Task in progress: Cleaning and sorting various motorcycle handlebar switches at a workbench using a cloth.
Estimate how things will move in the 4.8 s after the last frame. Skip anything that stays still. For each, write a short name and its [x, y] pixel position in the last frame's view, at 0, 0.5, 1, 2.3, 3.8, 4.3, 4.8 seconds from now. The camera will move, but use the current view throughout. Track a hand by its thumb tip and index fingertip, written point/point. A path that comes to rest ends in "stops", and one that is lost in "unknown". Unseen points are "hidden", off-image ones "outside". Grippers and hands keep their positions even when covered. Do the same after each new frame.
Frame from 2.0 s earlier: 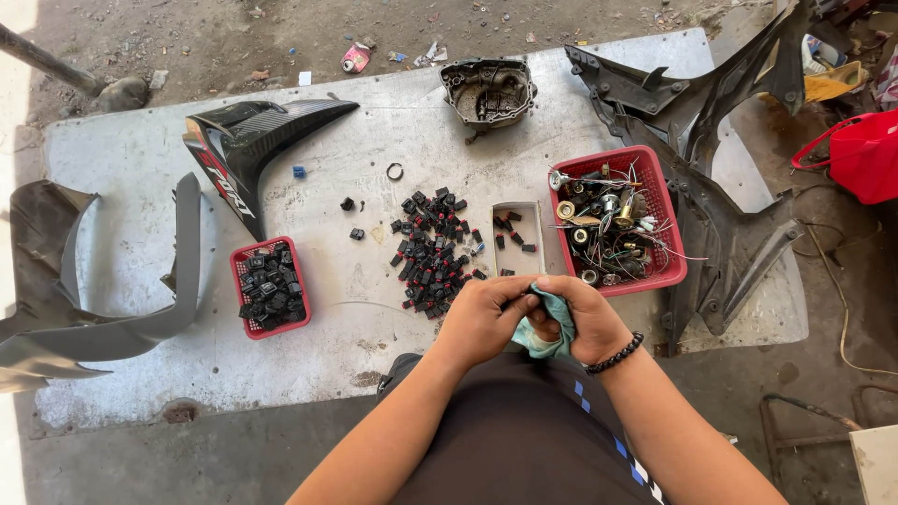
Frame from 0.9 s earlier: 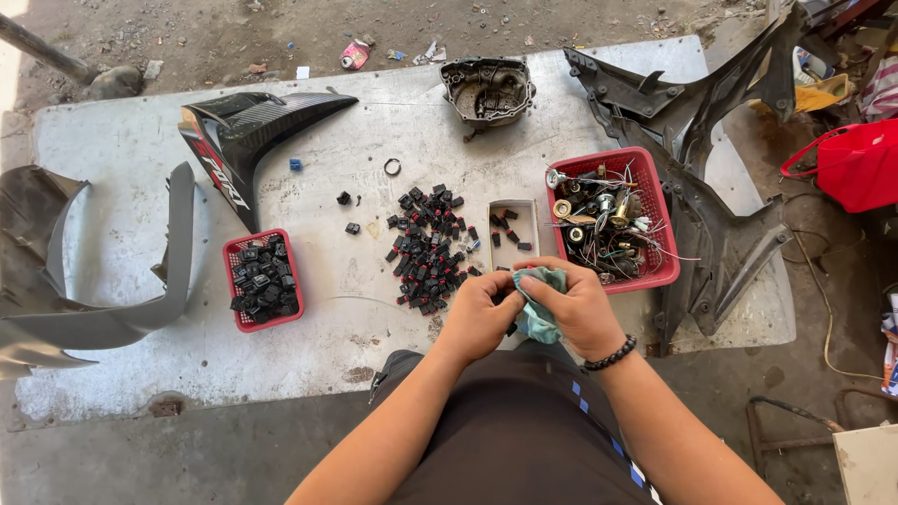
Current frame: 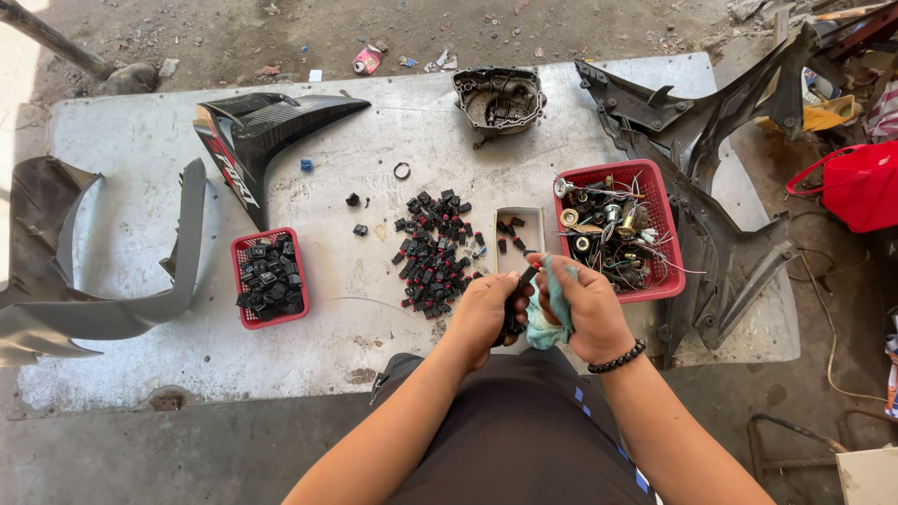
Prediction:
teal cleaning cloth: [549, 309] [545, 310] [543, 310] [516, 320] [550, 319] [553, 322] [552, 313]
black switch with red button: [529, 274] [530, 269] [522, 285] [510, 269] hidden hidden hidden
black switch with red button: hidden hidden hidden hidden [525, 278] [528, 290] [530, 299]
left hand: [513, 272]/[529, 293] [516, 271]/[528, 300] [518, 283]/[523, 316] [495, 280]/[500, 296] [519, 281]/[525, 279] [525, 298]/[526, 293] [529, 299]/[536, 298]
right hand: [557, 260]/[534, 260] [573, 250]/[542, 260] [527, 277]/[519, 274] [520, 269]/[514, 272] [546, 289]/[541, 285] [562, 276]/[553, 280] [541, 281]/[541, 296]

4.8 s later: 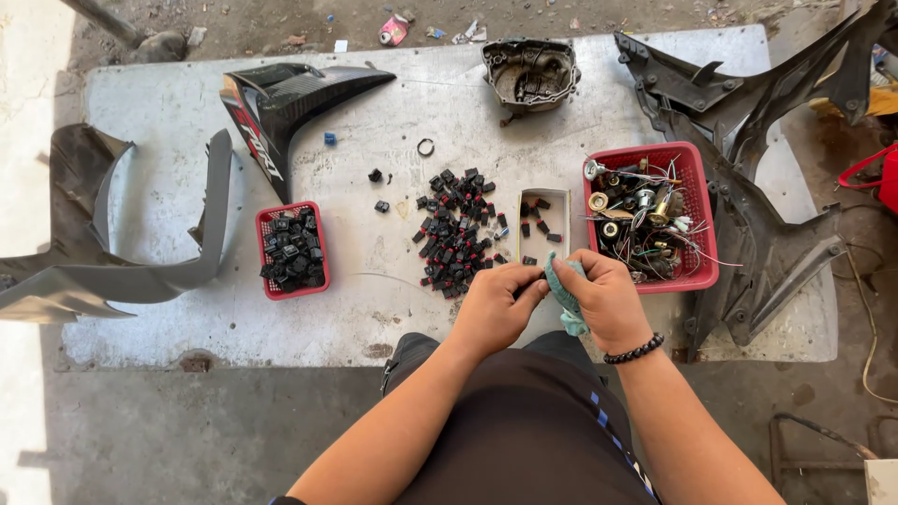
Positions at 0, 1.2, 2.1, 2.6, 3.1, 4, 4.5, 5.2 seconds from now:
teal cleaning cloth: [567, 295] [554, 302] [548, 307] [554, 288] [570, 290] [550, 292] [548, 282] [599, 291]
black switch with red button: [544, 279] [543, 277] [537, 250] [542, 251] [550, 263] hidden hidden hidden
left hand: [543, 280]/[550, 279] [533, 279]/[537, 272] [518, 258]/[537, 258] [532, 261]/[546, 264] [534, 271]/[540, 283] [529, 252]/[534, 268] [523, 247]/[537, 262] [523, 267]/[541, 292]
right hand: [558, 261]/[557, 277] [552, 259]/[539, 281] [573, 236]/[555, 251] [559, 235]/[538, 259] [577, 242]/[551, 245] [548, 262]/[547, 263] [536, 258]/[540, 255] [555, 300]/[553, 295]

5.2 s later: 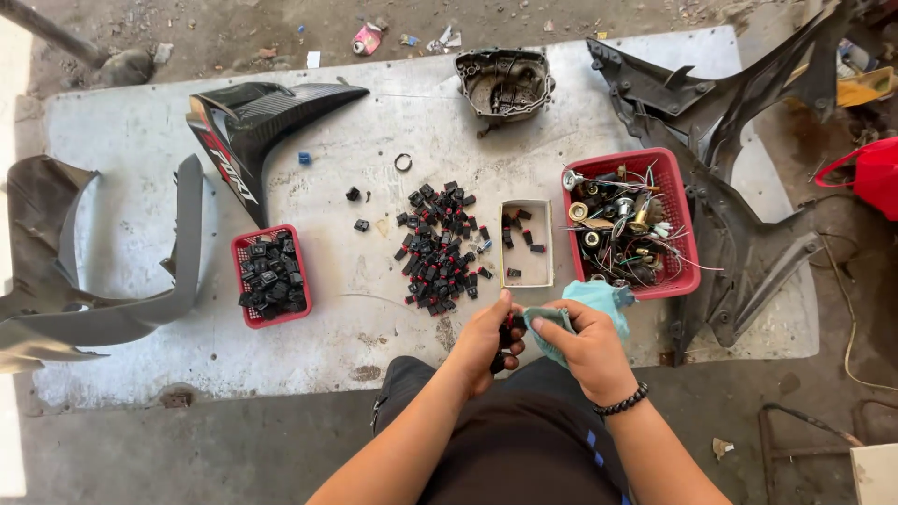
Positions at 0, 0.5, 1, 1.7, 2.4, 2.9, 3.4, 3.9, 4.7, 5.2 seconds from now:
teal cleaning cloth: [582, 309] [558, 344] [549, 339] [550, 340] [543, 343] [540, 339] [525, 339] [532, 332] [536, 316] [535, 314]
black switch with red button: [507, 331] [524, 298] [530, 319] [528, 303] [519, 294] [525, 292] [522, 287] [524, 285] [524, 298] [524, 284]
left hand: [503, 286]/[523, 311] [518, 314]/[521, 306] [534, 336]/[534, 346] [519, 324]/[529, 314] [515, 304]/[526, 311] [515, 306]/[529, 313] [508, 301]/[522, 310] [506, 287]/[517, 309] [514, 285]/[515, 302] [492, 275]/[498, 277]
right hand: [538, 319]/[535, 314] [556, 308]/[552, 311] [535, 304]/[547, 322] [542, 295]/[534, 314] [543, 295]/[530, 305] [545, 287]/[527, 288] [519, 291]/[509, 292] [538, 291]/[523, 281] [534, 292]/[531, 284] [533, 274]/[533, 276]

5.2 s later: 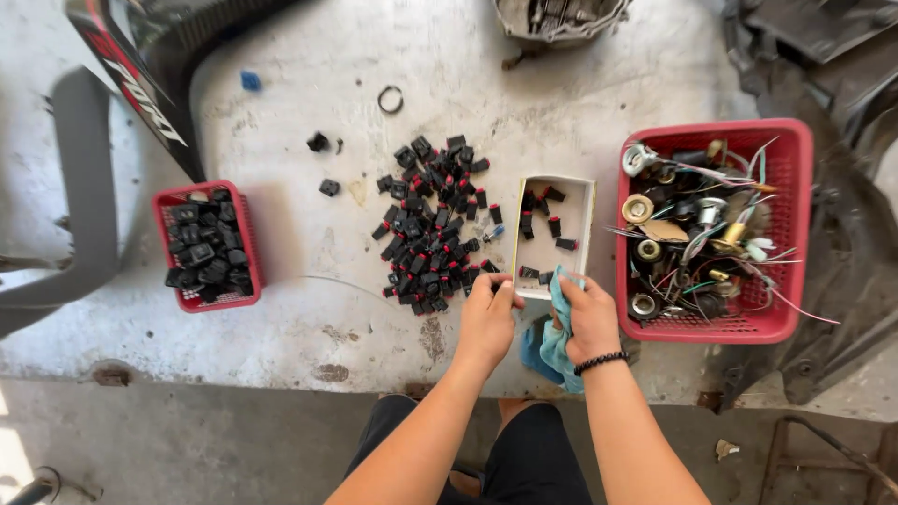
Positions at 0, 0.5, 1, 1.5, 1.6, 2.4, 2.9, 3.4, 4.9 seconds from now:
teal cleaning cloth: [558, 334] [555, 347] [595, 420] outside outside outside outside [606, 502] [592, 482]
black switch with red button: [546, 278] [548, 233] stops
black switch with red button: hidden [549, 288] [575, 379] [588, 472] [590, 467] [605, 488] [576, 471] [600, 466] [583, 456]
left hand: [506, 287]/[515, 286] [542, 278]/[544, 277] [561, 376]/[569, 382] [575, 454]/[575, 462] [581, 454]/[577, 465] [602, 493]/[593, 500] [569, 465]/[574, 480] [604, 489]/[599, 477] [593, 495]/[581, 452]
right hand: [563, 278]/[563, 280] [568, 275]/[562, 280] [606, 365]/[582, 355] [619, 474]/[586, 459] [623, 475]/[593, 469] [669, 441]/[598, 455] [602, 459]/[594, 436] [662, 436]/[597, 436] [624, 426]/[595, 436]

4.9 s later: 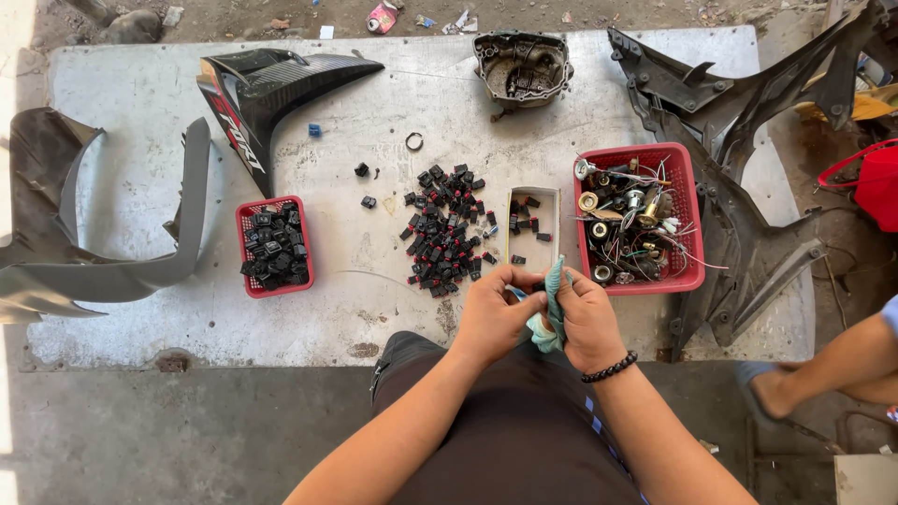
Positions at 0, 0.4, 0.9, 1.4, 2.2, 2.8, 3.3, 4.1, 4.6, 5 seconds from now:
teal cleaning cloth: [549, 311] [548, 314] [545, 314] [543, 308] [524, 303] [526, 289] [542, 279] [551, 308] [551, 309] [551, 301]
black switch with red button: [540, 288] [535, 281] [531, 281] [534, 283] [534, 248] hidden hidden hidden hidden hidden
black switch with red button: hidden hidden hidden hidden hidden hidden [515, 272] [540, 267] [530, 286] [536, 280]
left hand: [545, 297]/[538, 281] [538, 291]/[534, 275] [532, 287]/[531, 271] [529, 284]/[529, 270] [494, 255]/[501, 261] [505, 232]/[521, 240] [486, 222]/[528, 235] [554, 282]/[545, 268] [545, 300]/[522, 296] [536, 295]/[538, 285]
right hand: [562, 271]/[548, 284] [554, 281]/[547, 272] [548, 281]/[539, 272] [554, 269]/[540, 274] [547, 249]/[542, 255] [531, 249]/[532, 247] [521, 277]/[524, 264] [570, 261]/[562, 261] [551, 269]/[548, 272] [552, 261]/[549, 248]

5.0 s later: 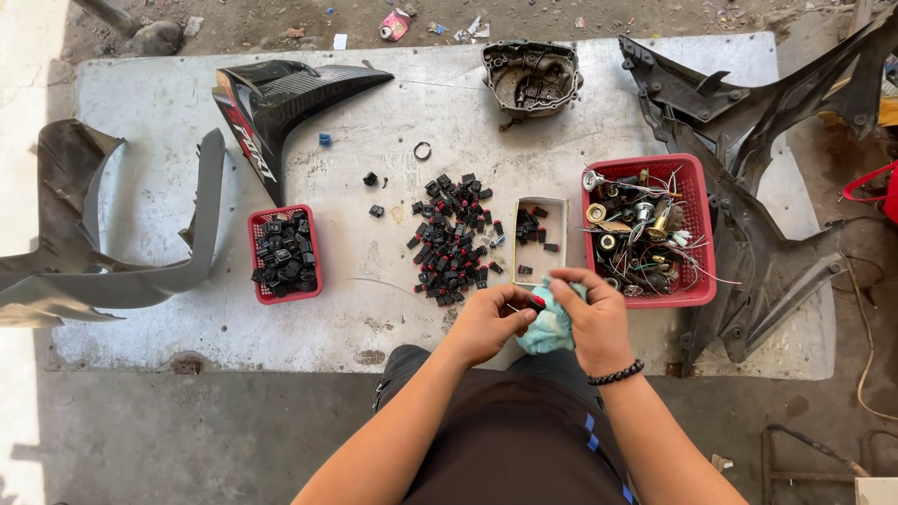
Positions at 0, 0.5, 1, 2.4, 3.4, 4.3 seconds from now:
teal cleaning cloth: [547, 323] [553, 332] [550, 339] [539, 334] [537, 331] [512, 320]
black switch with red button: [535, 302] [536, 298] [524, 296] [523, 290] [529, 291] [535, 261]
left hand: [534, 316]/[536, 306] [536, 311]/[538, 306] [532, 314]/[533, 316] [530, 299]/[527, 300] [530, 296]/[527, 291] [503, 266]/[507, 267]
right hand: [549, 285]/[546, 272] [553, 297]/[546, 285] [534, 316]/[532, 306] [529, 295]/[530, 289] [541, 289]/[546, 298] [536, 274]/[529, 274]

